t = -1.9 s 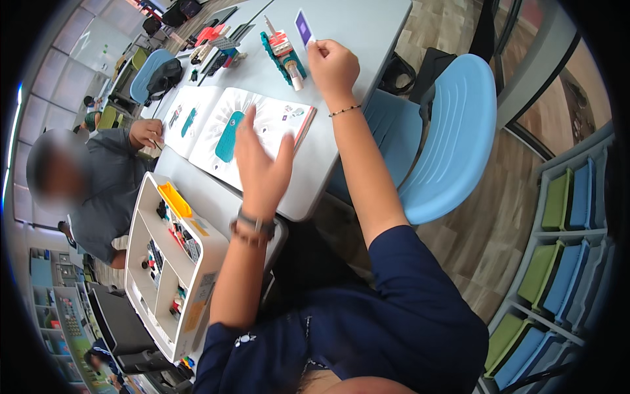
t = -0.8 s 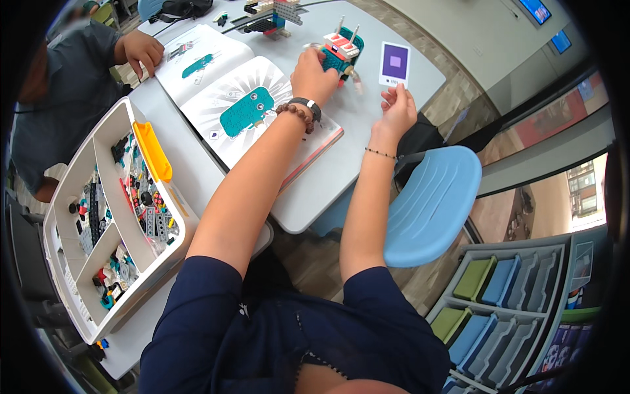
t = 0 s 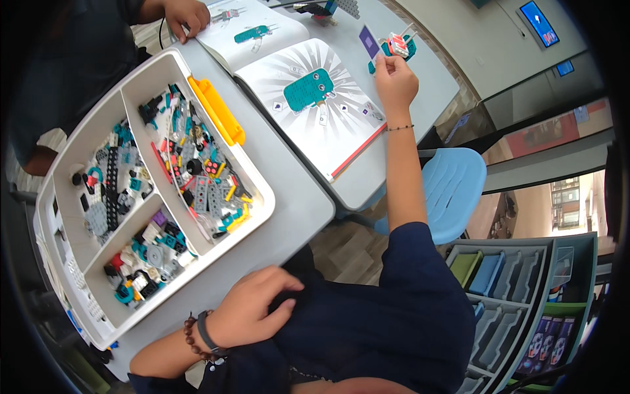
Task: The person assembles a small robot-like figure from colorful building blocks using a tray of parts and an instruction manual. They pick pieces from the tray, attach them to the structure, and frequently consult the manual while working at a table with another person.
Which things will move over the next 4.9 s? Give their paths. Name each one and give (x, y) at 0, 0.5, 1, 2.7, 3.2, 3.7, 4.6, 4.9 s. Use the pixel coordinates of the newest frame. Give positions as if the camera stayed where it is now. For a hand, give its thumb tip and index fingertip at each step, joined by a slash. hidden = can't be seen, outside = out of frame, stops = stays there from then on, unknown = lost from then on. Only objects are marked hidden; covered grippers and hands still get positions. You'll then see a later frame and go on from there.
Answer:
purple and white card: (369, 43) (392, 45) (378, 42) (390, 43) (365, 50) (437, 100) (427, 97) (427, 98)
left hand: (291, 303)/(297, 289) (250, 301)/(261, 293) (246, 298)/(256, 291) (245, 295)/(256, 287) stops
right hand: (381, 58)/(382, 64) (398, 57)/(398, 64) (385, 59)/(388, 65) (392, 56)/(393, 63) (389, 72)/(392, 76) (441, 118)/(435, 117) (436, 114)/(430, 112) (436, 114)/(430, 111)

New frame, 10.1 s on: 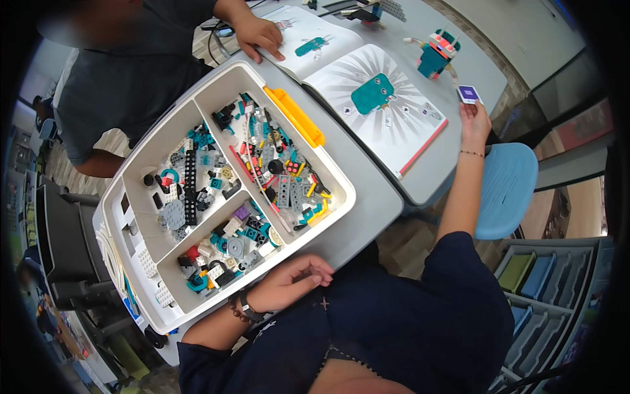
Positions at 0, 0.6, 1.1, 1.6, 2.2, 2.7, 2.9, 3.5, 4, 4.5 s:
teal block robot figure: (437, 55) (437, 55) (436, 55) (454, 56) (501, 115) (500, 119) (506, 118) (504, 124) (496, 128) (452, 104)
purple and white card: (469, 95) (456, 93) (456, 93) (456, 93) hidden hidden hidden hidden hidden (460, 96)
left hand: (319, 279)/(329, 273) (321, 281)/(330, 272) (317, 277)/(327, 270) (317, 277)/(325, 270) (416, 243)/(425, 219) (474, 147)/(456, 98) (486, 140)/(472, 103) (488, 134)/(472, 117) (483, 152)/(470, 80) (454, 118)/(409, 70)
right hand: (476, 100)/(474, 99) (462, 89)/(482, 88) (428, 57)/(440, 51) (452, 54)/(454, 53) (485, 96)/(472, 81) (495, 105)/(470, 81) (506, 111)/(481, 84) (512, 121)/(482, 89) (508, 118)/(473, 90) (467, 93)/(470, 104)

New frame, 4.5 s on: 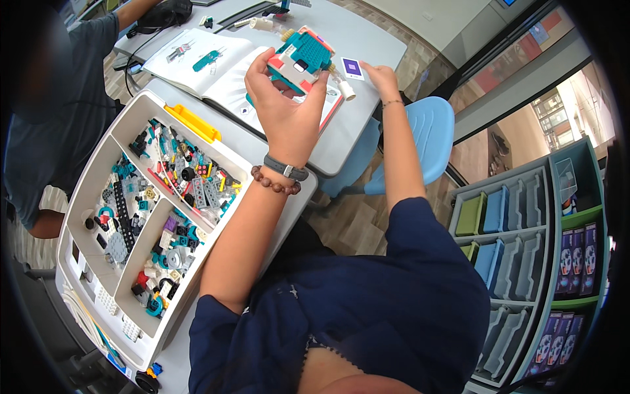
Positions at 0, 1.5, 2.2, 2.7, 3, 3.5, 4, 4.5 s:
teal block robot figure: (300, 61) (312, 98) (321, 83) (314, 98) (316, 99) (322, 81) (339, 74) (337, 75)
purple and white card: (351, 68) (327, 86) (397, 69) (327, 89) (328, 89) (424, 69) (381, 61) (433, 62)
left hand: (327, 79)/(276, 53) (339, 101)/(304, 60) (339, 100)/(305, 59) (347, 100)/(306, 59) (345, 101)/(306, 59) (340, 100)/(303, 59) (352, 101)/(311, 60) (349, 101)/(309, 60)
right hand: (358, 63)/(365, 74) (349, 92)/(352, 89) (422, 83)/(414, 82) (353, 98)/(354, 94) (351, 96)/(354, 93) (441, 86)/(431, 85) (399, 68)/(392, 74) (440, 74)/(431, 79)

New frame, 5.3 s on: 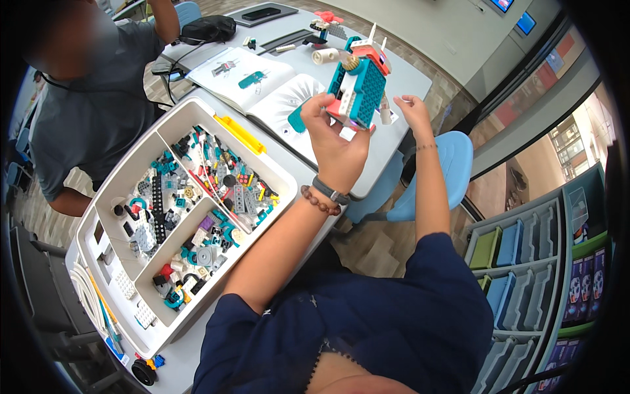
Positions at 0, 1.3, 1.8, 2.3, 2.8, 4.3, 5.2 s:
teal block robot figure: (358, 87) (383, 66) (358, 70) (354, 74) (350, 78) stops
left hand: (372, 125)/(334, 96) (384, 214)/(389, 204) (372, 231)/(373, 225) (371, 231)/(372, 225) (365, 240)/(366, 234) (241, 328)/(246, 327) (221, 329)/(228, 327)
right hand: (401, 100)/(407, 100) (378, 74)/(395, 69) (360, 82)/(365, 65) (361, 88)/(360, 67) (397, 156)/(392, 142) (277, 253)/(274, 251) (356, 90)/(379, 81)

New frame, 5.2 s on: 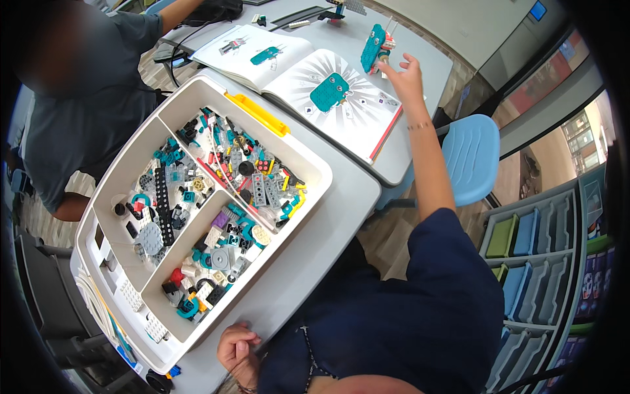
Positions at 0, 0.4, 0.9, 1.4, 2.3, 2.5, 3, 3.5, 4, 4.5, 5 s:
right hand: (378, 65)/(401, 57) (368, 52)/(374, 46) (381, 57)/(385, 50) (393, 62)/(392, 61) (390, 62)/(388, 63) (390, 60)/(387, 62) (388, 63)/(388, 64) (390, 59)/(388, 61) (389, 61)/(392, 63) stops

